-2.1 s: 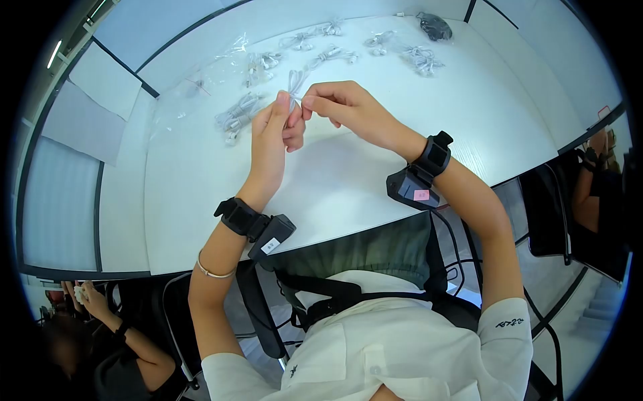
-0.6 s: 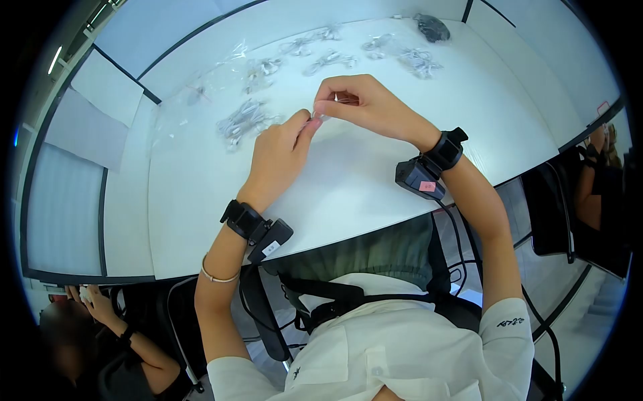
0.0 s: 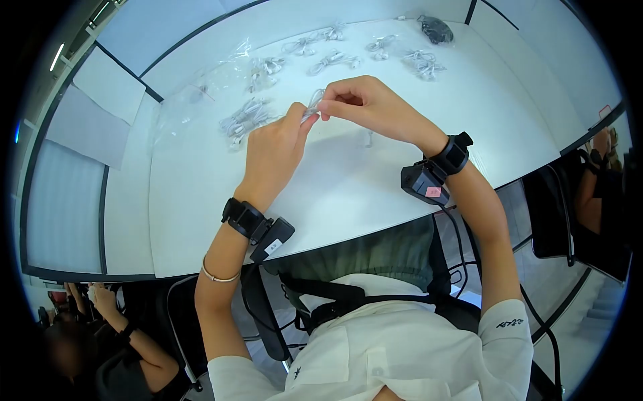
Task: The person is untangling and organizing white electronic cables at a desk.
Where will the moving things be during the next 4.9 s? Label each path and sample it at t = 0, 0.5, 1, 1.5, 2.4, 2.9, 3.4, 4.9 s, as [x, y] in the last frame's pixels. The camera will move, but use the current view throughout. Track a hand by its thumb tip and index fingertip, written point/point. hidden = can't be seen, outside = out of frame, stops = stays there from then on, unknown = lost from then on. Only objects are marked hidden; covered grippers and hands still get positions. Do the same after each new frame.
coiled white cable: [312, 107] [314, 108] [322, 117] [321, 122] [294, 104] [304, 103] [306, 104] [299, 102]
left hand: [313, 119]/[302, 119] [315, 117]/[308, 114] [316, 114]/[321, 138] [314, 113]/[322, 142] [282, 96]/[293, 128] [297, 100]/[306, 124] [297, 101]/[305, 127] [288, 98]/[299, 124]
right hand: [322, 106]/[329, 119] [327, 104]/[329, 103] [329, 99]/[336, 97] [332, 105]/[338, 106] [329, 119]/[344, 137] [314, 111]/[316, 128] [321, 108]/[324, 119] [319, 108]/[320, 121]

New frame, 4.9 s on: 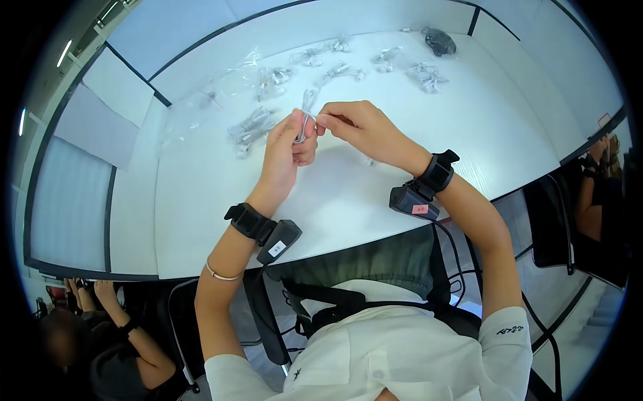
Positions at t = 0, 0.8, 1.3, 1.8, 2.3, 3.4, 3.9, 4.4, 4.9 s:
coiled white cable: [305, 113] [331, 145] [334, 140] [330, 139] [328, 132] [315, 115] stops
left hand: [295, 109]/[305, 134] [322, 139]/[325, 171] [326, 133]/[330, 160] [332, 147]/[330, 152] [327, 145]/[324, 147] [312, 126]/[306, 127] [315, 128]/[306, 130] [314, 127]/[315, 132] [313, 128]/[312, 131]
right hand: [325, 119]/[325, 132] [336, 132]/[326, 135] [332, 126]/[330, 131] [331, 134]/[341, 133] [333, 133]/[339, 132] [322, 125]/[332, 142] [321, 119]/[330, 139] [327, 116]/[336, 135] [323, 121]/[327, 136]

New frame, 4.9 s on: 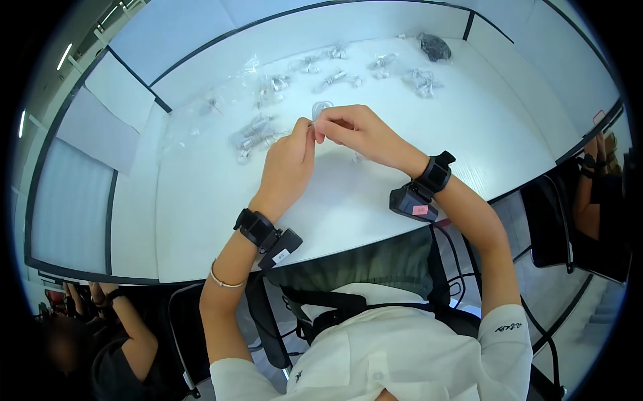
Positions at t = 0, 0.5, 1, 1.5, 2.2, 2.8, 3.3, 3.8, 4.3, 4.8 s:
left hand: [313, 134]/[311, 136] [309, 131]/[309, 134] [304, 118]/[313, 137] [293, 112]/[308, 134] [302, 118]/[312, 137] [311, 125]/[315, 145] [308, 123]/[316, 138] [304, 122]/[314, 138] stops

